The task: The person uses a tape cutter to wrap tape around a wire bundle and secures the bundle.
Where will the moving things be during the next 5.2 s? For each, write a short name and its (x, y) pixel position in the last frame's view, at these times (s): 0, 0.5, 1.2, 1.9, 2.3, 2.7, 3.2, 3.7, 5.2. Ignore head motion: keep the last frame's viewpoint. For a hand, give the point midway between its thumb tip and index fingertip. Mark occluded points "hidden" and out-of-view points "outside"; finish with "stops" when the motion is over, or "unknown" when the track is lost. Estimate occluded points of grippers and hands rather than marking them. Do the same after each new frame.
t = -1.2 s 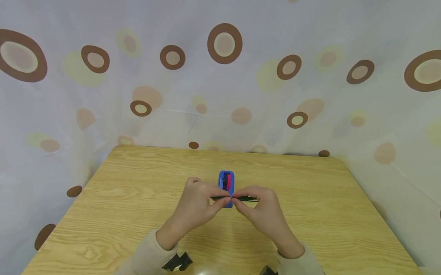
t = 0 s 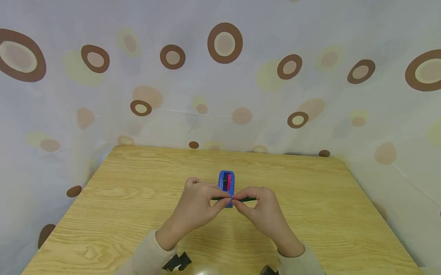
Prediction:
green wire bundle: (232, 199) (231, 202) (229, 202) (228, 208) (228, 210) (226, 216) (225, 225) (225, 231) (224, 244)
left hand: (235, 198) (234, 200) (230, 201) (225, 205) (223, 207) (221, 213) (220, 221) (220, 228) (219, 239)
right hand: (236, 199) (237, 202) (239, 202) (240, 207) (240, 211) (239, 215) (237, 223) (238, 228) (237, 241)

